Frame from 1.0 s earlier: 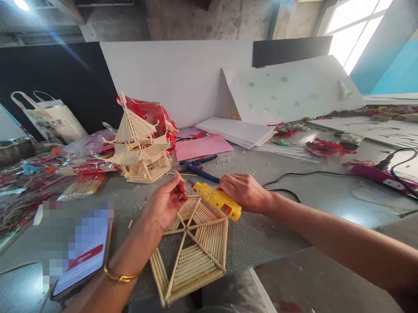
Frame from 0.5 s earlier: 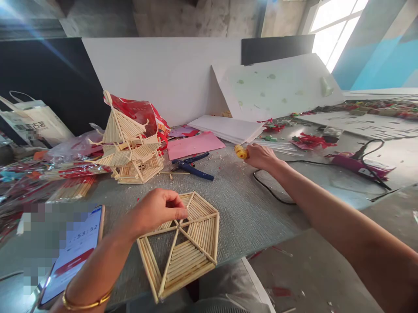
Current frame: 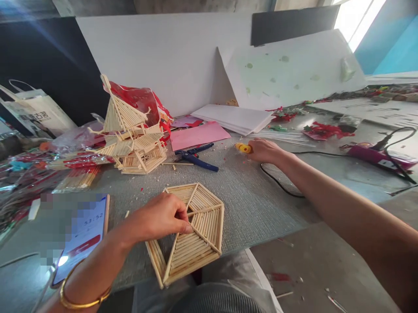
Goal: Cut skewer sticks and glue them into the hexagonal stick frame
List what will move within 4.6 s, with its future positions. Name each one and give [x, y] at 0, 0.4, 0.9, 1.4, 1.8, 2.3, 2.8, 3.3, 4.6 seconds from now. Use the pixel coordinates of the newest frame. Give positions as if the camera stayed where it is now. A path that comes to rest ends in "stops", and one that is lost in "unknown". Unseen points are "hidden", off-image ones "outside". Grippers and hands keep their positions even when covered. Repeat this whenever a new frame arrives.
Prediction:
hexagonal stick frame: [187, 230] [187, 230] [187, 230] [187, 230] [187, 230] [187, 230] [187, 230] [187, 230] [186, 215]

